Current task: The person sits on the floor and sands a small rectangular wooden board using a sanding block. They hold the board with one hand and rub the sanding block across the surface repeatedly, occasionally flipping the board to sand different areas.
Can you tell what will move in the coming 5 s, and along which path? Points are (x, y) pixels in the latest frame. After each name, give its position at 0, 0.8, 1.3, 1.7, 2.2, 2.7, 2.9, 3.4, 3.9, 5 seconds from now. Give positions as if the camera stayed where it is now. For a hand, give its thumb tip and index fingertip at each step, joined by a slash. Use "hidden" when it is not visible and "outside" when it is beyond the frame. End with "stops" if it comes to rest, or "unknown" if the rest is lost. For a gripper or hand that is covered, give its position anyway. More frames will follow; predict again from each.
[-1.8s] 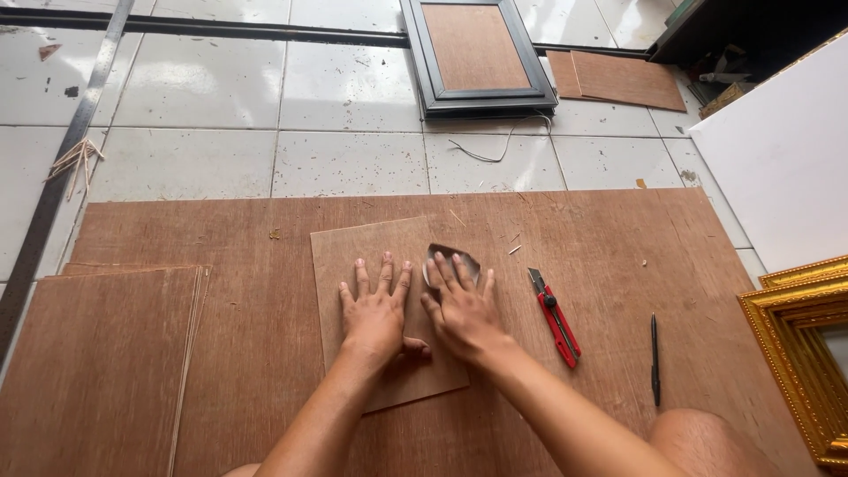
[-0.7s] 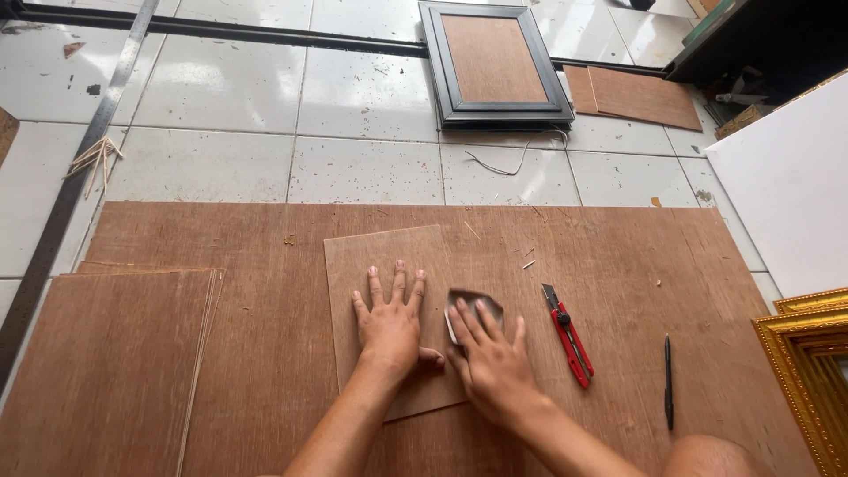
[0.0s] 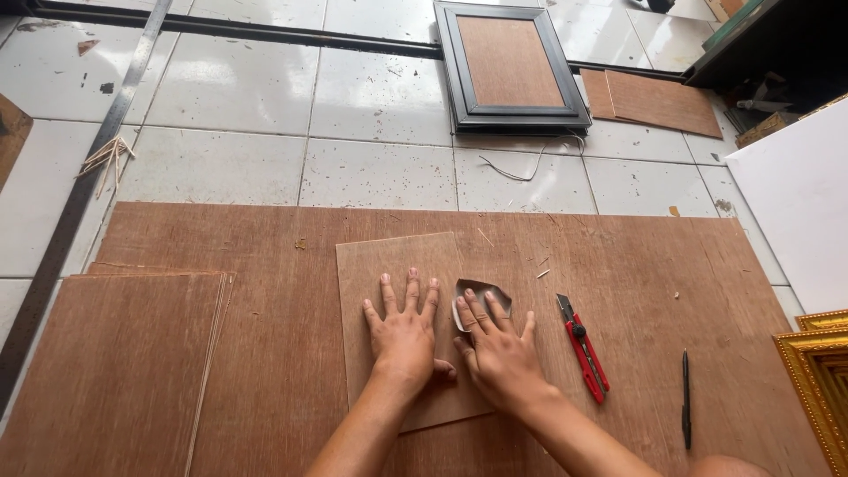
folded dark sandpaper pad: (482, 305) (504, 386) (508, 400) (471, 268) (491, 349) (479, 298) (497, 354) (462, 238) (503, 381) (494, 353)
right hand: (455, 338)/(457, 298) (483, 424)/(479, 377) (487, 446)/(483, 394) (446, 291)/(450, 261) (469, 383)/(468, 340) (462, 336)/(458, 295) (477, 393)/(473, 347) (439, 265)/(440, 232) (480, 420)/(477, 372) (472, 386)/(471, 344)

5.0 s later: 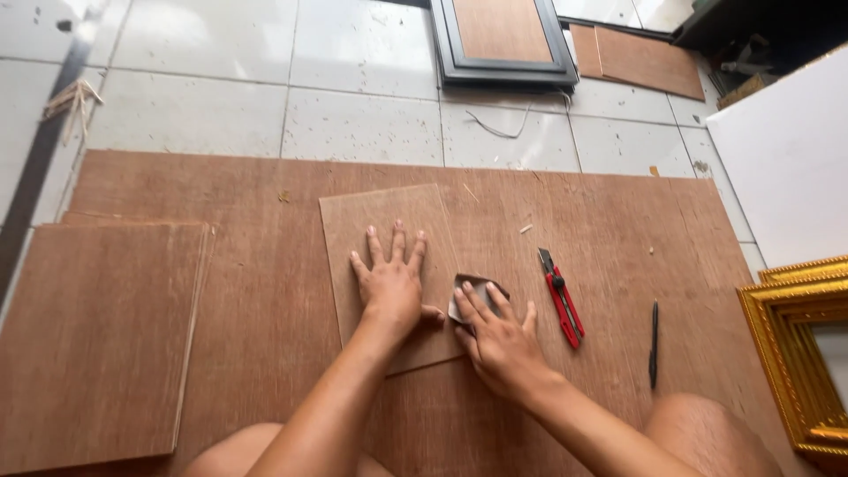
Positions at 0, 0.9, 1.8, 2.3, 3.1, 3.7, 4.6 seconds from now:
folded dark sandpaper pad: (477, 299) (492, 341) (497, 355) (447, 190) (461, 240) (488, 319) (486, 310)
right hand: (456, 330)/(455, 292) (473, 378)/(469, 332) (486, 397)/(474, 349) (423, 213)/(427, 185) (439, 267)/(442, 234) (474, 358)/(467, 313) (474, 349)/(463, 305)

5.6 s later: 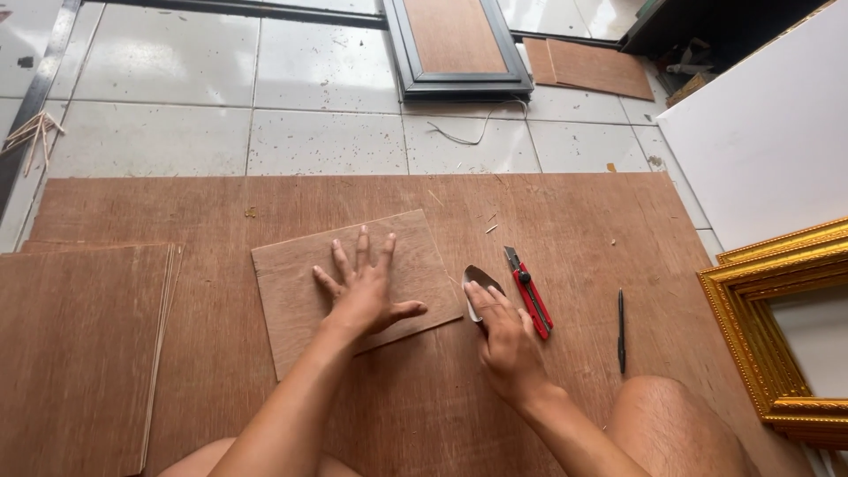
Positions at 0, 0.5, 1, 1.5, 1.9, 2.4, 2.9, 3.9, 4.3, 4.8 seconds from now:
small rectangular plywood board: (355, 288) (349, 286) (345, 287) (347, 287) (358, 310) (370, 325) (420, 392) (440, 412) (444, 416) (439, 405)
folded dark sandpaper pad: (484, 291) (438, 228) (464, 318) (432, 222) (473, 326) (486, 340) (454, 356) (461, 335) (394, 353) (391, 340)
left hand: (426, 302)/(389, 227) (403, 336)/(385, 245) (406, 335)/(383, 246) (404, 334)/(383, 244) (413, 357)/(399, 272) (326, 315)/(276, 307) (346, 377)/(334, 345) (349, 351)/(366, 323) (350, 355)/(370, 324) (345, 356)/(356, 316)
right hand: (493, 338)/(468, 285) (409, 260)/(415, 227) (439, 361)/(437, 315) (406, 254)/(410, 222) (465, 346)/(472, 345) (469, 379)/(456, 339) (440, 383)/(424, 338) (426, 360)/(429, 313) (360, 407)/(351, 343) (354, 396)/(345, 333)

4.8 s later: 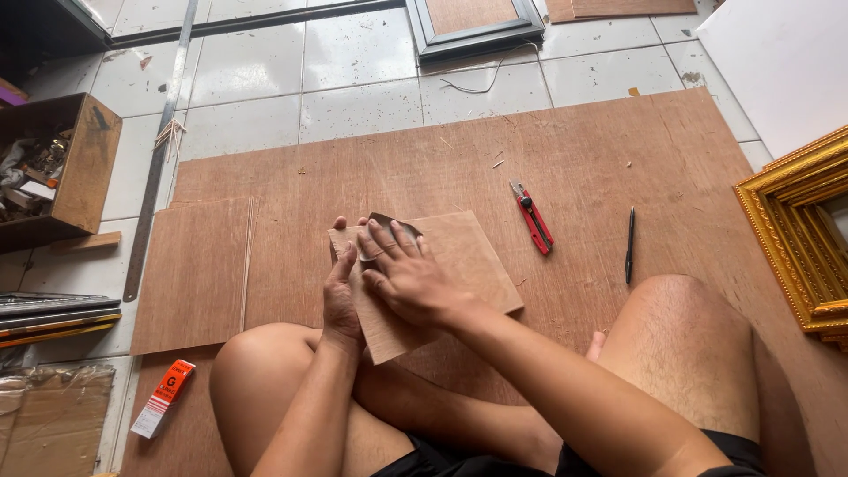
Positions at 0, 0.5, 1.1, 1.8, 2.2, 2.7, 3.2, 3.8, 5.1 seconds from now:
small rectangular plywood board: (423, 280) (414, 272) (388, 262) (405, 258) (398, 258) (403, 256) (409, 254) stops
folded dark sandpaper pad: (391, 238) (387, 256) (401, 269) (382, 271) (482, 232) (463, 229) (412, 246) (405, 225) (456, 199)
left hand: (344, 235)/(357, 215) (323, 233)/(332, 213) (306, 237)/(301, 219) (318, 223)/(331, 210) (330, 226)/(327, 207) (326, 213)/(334, 202) (327, 216)/(336, 204) (333, 221)/(337, 205) (339, 210)/(353, 199)
right hand: (362, 276)/(358, 235) (355, 298)/(354, 254) (373, 304)/(368, 267) (364, 313)/(351, 279) (453, 248)/(457, 220) (434, 253)/(441, 223) (390, 283)/(386, 248) (376, 254)/(384, 222) (429, 212)/(446, 190)

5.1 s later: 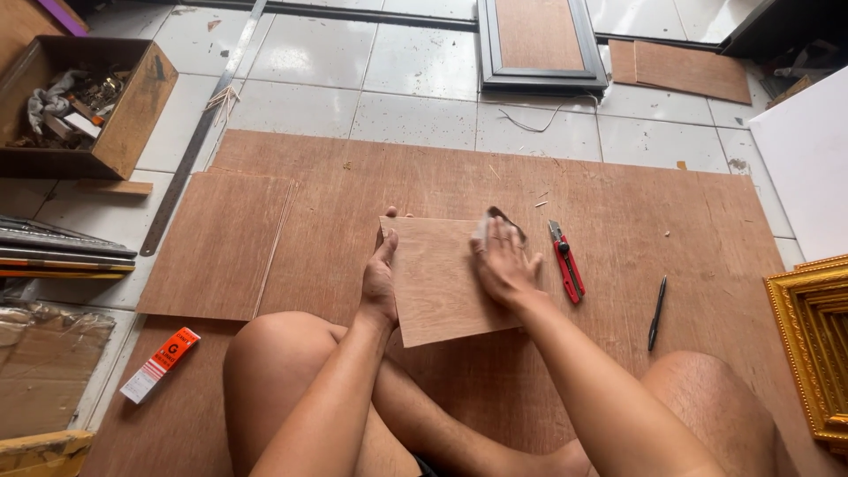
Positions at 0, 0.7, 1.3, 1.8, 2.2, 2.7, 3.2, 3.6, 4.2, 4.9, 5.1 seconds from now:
small rectangular plywood board: (457, 276) (454, 277) (448, 272) (438, 268) (460, 276) (457, 275) (456, 272) (451, 271) (450, 269) (458, 272) (460, 273)
folded dark sandpaper pad: (500, 232) (513, 240) (520, 264) (523, 269) (425, 275) (427, 267) (457, 230) (505, 224) (492, 220) (431, 247) (465, 243)
left hand: (394, 219)/(405, 210) (396, 229)/(393, 207) (382, 232)/(380, 213) (368, 219)/(374, 208) (390, 221)/(398, 208) (384, 228)/(389, 211) (388, 220)/(395, 205) (388, 221)/(396, 203) (391, 211)/(401, 199) (393, 225)/(412, 213) (388, 222)/(394, 208)
right hand: (471, 239)/(489, 220) (483, 243)/(497, 225) (489, 274)/(501, 252) (496, 283)/(504, 259) (401, 312)/(403, 272) (393, 305)/(402, 265) (421, 246)/(435, 225) (472, 224)/(488, 212) (458, 223)/(482, 210) (399, 278)/(414, 240) (438, 266)/(453, 237)

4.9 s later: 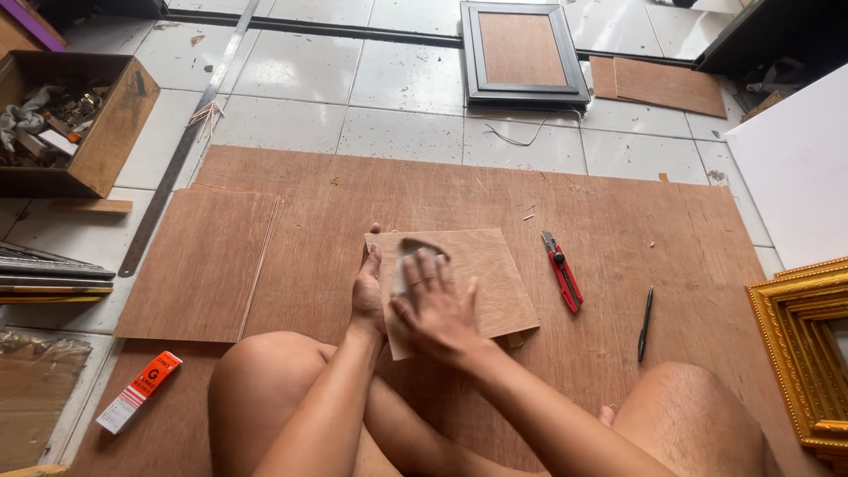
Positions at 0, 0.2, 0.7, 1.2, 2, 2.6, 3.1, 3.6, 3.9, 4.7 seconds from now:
small rectangular plywood board: (449, 288) (451, 289) (452, 292) (445, 288) (429, 281) (439, 281) (471, 307) (473, 261) (456, 223) (447, 271)
folded dark sandpaper pad: (421, 264) (456, 258) (430, 295) (417, 306) (509, 276) (510, 267) (538, 235) (561, 266) (497, 310) (513, 265)
left hand: (383, 242)/(402, 229) (378, 239)/(383, 224) (379, 247)/(380, 229) (371, 251)/(373, 231) (357, 240)/(365, 226) (376, 227)/(380, 217) (406, 236)/(417, 225) (345, 229)/(407, 226) (420, 257)/(429, 240) (419, 265)/(417, 257)
right hand: (390, 296)/(405, 257) (430, 283)/(444, 252) (414, 333)/(414, 291) (393, 351)/(395, 302) (483, 293)/(497, 271) (483, 288)/(499, 261) (501, 256)/(523, 226) (542, 252)/(546, 268) (490, 269)/(490, 285) (507, 284)/(515, 252)

